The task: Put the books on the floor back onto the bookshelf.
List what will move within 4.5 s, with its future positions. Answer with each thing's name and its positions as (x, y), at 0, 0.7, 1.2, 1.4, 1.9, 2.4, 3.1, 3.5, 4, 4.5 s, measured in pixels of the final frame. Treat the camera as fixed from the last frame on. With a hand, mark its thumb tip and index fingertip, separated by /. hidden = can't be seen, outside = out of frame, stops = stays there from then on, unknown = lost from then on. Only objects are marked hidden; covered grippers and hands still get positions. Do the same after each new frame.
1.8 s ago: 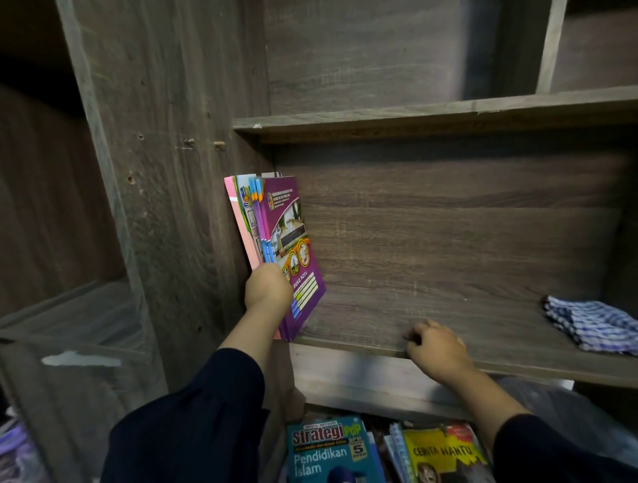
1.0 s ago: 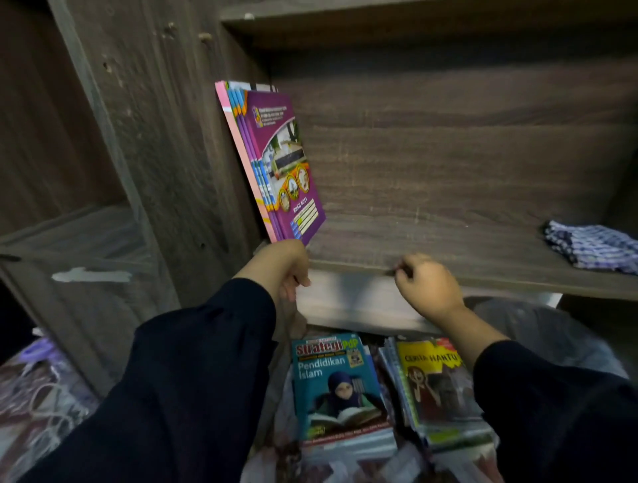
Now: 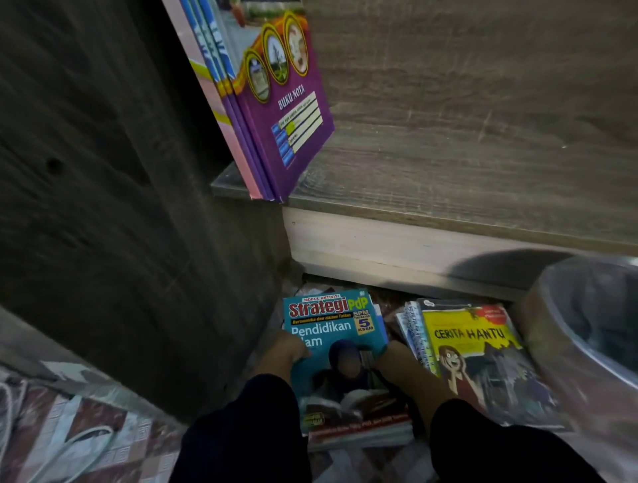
teal Pendidikan Islam book with a blue book behind it: (341, 364) (349, 364) (352, 322) (350, 337) (359, 354) (468, 51) (287, 17) (295, 24) (294, 43) (274, 41)
left hand: (311, 359)/(302, 345) (320, 352)/(312, 347) (311, 327)/(317, 286) (309, 344)/(311, 311) (302, 355)/(308, 333) (328, 152)/(321, 112) (288, 66)/(263, 65) (320, 81)/(267, 91) (352, 187)/(359, 170) (327, 177)/(327, 149)
right hand: (379, 354)/(380, 355) (370, 352)/(376, 354) (373, 327)/(376, 309) (374, 338)/(387, 307) (400, 350)/(394, 323) (519, 139)/(521, 78) (463, 201)/(455, 190) (463, 201)/(454, 193) (465, 199)/(456, 199) (458, 197)/(454, 197)

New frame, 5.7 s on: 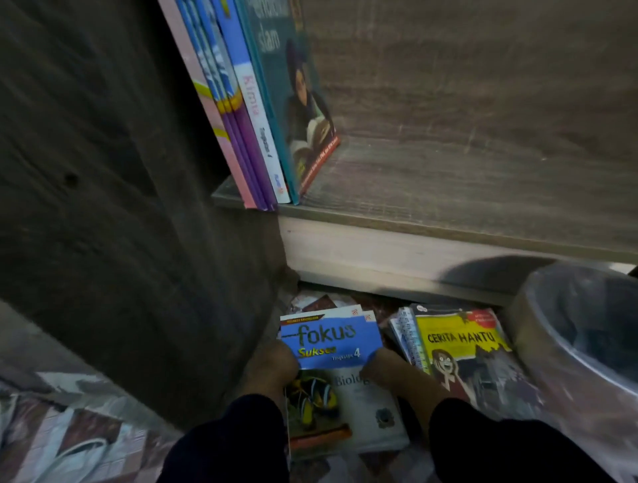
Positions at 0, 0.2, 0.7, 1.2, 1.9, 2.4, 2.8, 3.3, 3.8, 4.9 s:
Fokus Sukses Biologi book: (337, 378) (339, 377) (344, 379) (332, 354) (339, 360) hidden hidden outside hidden hidden
Fokus Sukses Kimia book: hidden hidden hidden hidden (336, 296) (369, 289) (404, 281) (464, 268) (468, 203) (468, 203)
Fokus Sukses Fizik book: hidden hidden hidden hidden (335, 286) (368, 286) (408, 285) (497, 284) (526, 291) (526, 291)
left hand: (296, 361)/(289, 358) (310, 365)/(310, 356) (305, 378)/(307, 370) (293, 360)/(297, 337) (286, 363)/(292, 331) (331, 265)/(341, 206) (418, 176)/(419, 159) (406, 176)/(379, 164) (398, 85)/(397, 53) (346, 111)/(372, 49)
right hand: (364, 370)/(367, 369) (363, 376)/(366, 375) (363, 384)/(363, 377) (362, 369)/(371, 339) (374, 368)/(368, 342) (463, 278)/(462, 222) (550, 160)/(544, 169) (556, 137)/(529, 172) (572, 135)/(540, 180) (553, 153)/(544, 188)

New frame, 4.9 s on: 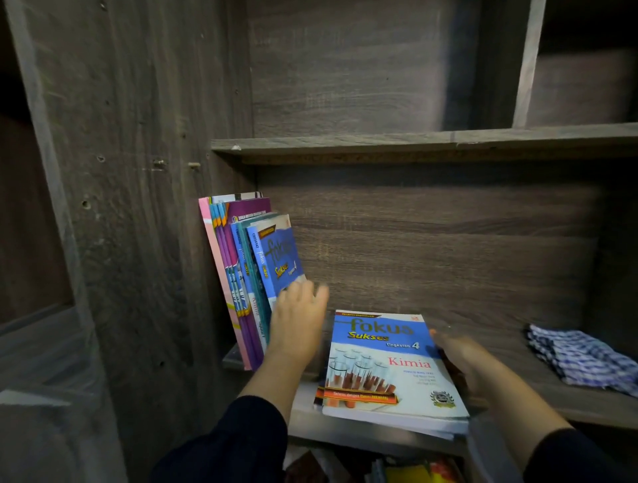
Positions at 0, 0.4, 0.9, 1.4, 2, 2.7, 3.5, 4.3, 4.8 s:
Fokus Sukses Biologi book: (281, 274) (283, 276) (280, 280) (281, 279) (267, 291) stops
Fokus Sukses Kimia book: (387, 364) (387, 364) (387, 364) (387, 364) (392, 364) (332, 291) (302, 286) (299, 290) (286, 293)
Fokus Sukses Fizik book: (389, 426) (389, 426) (389, 426) (389, 426) (389, 426) (389, 426) (389, 426) (389, 426) (394, 373)
left hand: (307, 313)/(318, 285) (299, 353)/(304, 338) (308, 346)/(302, 338) (302, 348)/(298, 343) (350, 347)/(338, 334) (304, 275)/(300, 275) (296, 305)/(286, 310) (303, 364)/(307, 348) (349, 370)/(339, 368)

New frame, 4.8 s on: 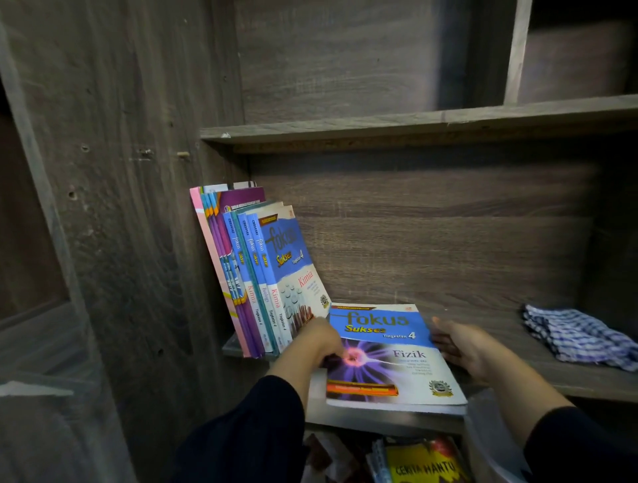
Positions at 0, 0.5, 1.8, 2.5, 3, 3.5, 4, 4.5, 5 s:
Fokus Sukses Fizik book: (389, 355) (383, 337) (297, 270) (298, 267) (290, 272) stops
yellow Cerita Hantu book: (424, 463) (424, 463) (424, 463) (424, 463) (424, 463) (424, 463) outside stops
yellow and blue spiral notebook: hidden hidden (383, 479) (383, 479) (383, 479) (383, 479) (388, 453) stops
left hand: (347, 354)/(337, 352) (340, 318)/(342, 322) (325, 336)/(325, 321) (304, 336)/(315, 314) (342, 338)/(338, 330) (401, 479)/(387, 469) outside outside outside
right hand: (430, 320)/(425, 332) (431, 318)/(426, 333) (429, 321)/(423, 333) (426, 325)/(421, 337) (413, 344)/(404, 353) outside outside (447, 478)/outside (453, 474)/outside

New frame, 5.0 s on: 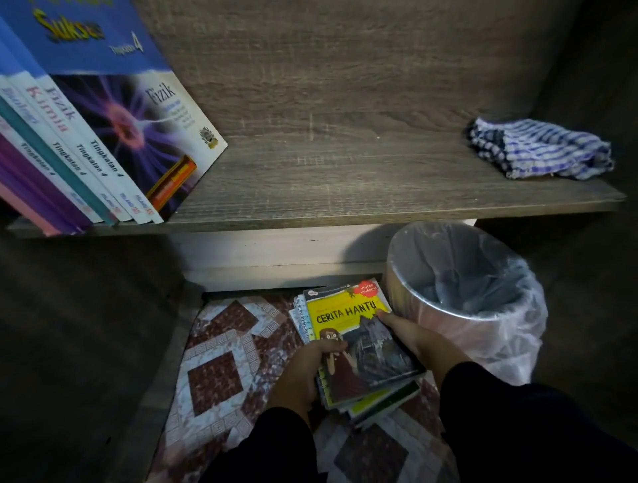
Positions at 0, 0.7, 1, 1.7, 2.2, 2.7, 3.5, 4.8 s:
yellow Cerita Hantu book: (359, 341) (325, 350) (327, 350) (323, 343) (323, 347) (308, 377) (319, 384) (277, 361)
yellow and blue spiral notebook: (304, 321) (285, 316) (287, 318) (287, 315) (287, 313) (283, 309) (286, 313) (262, 270)
left hand: (350, 349)/(351, 357) (312, 345)/(311, 356) (323, 345)/(319, 351) (322, 349)/(318, 353) (331, 340)/(306, 341) (316, 344)/(290, 334) (315, 343)/(301, 345) (293, 310)/(285, 291)
right hand: (374, 311)/(367, 336) (358, 318)/(374, 356) (379, 312)/(370, 329) (380, 332)/(369, 352) (374, 302)/(361, 329) (352, 321)/(359, 334) (355, 334)/(359, 341) (337, 302)/(343, 280)

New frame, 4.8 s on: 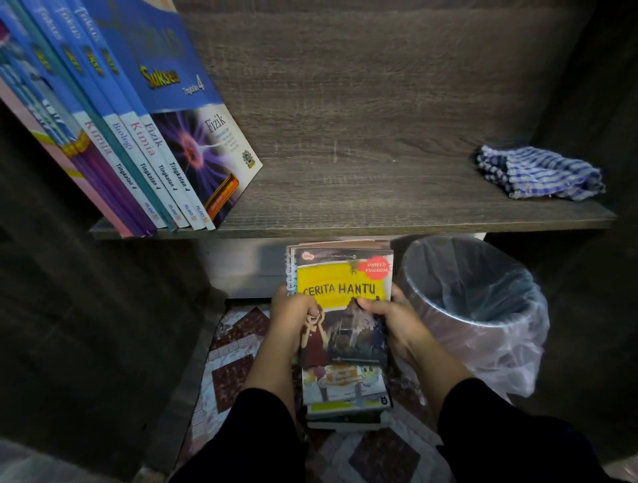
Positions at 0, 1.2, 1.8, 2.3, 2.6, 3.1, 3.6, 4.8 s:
yellow Cerita Hantu book: (344, 309) (364, 195) (354, 194) (357, 196) (357, 196) (359, 195) (367, 191) (205, 124)
yellow and blue spiral notebook: (292, 274) (281, 194) (348, 237) (351, 237) (351, 237) (354, 238) (301, 224) (301, 224)
left hand: (316, 312)/(307, 295) (312, 197)/(290, 197) (303, 190)/(290, 184) (312, 189)/(303, 181) (308, 187)/(295, 176) (310, 179)/(299, 175) (315, 167)/(313, 169) (178, 133)/(183, 144)
right hand: (356, 306)/(361, 287) (383, 200)/(389, 202) (398, 146)/(386, 168) (400, 135)/(374, 168) (401, 137)/(376, 170) (396, 134)/(374, 174) (418, 138)/(389, 177) (410, 141)/(395, 172)

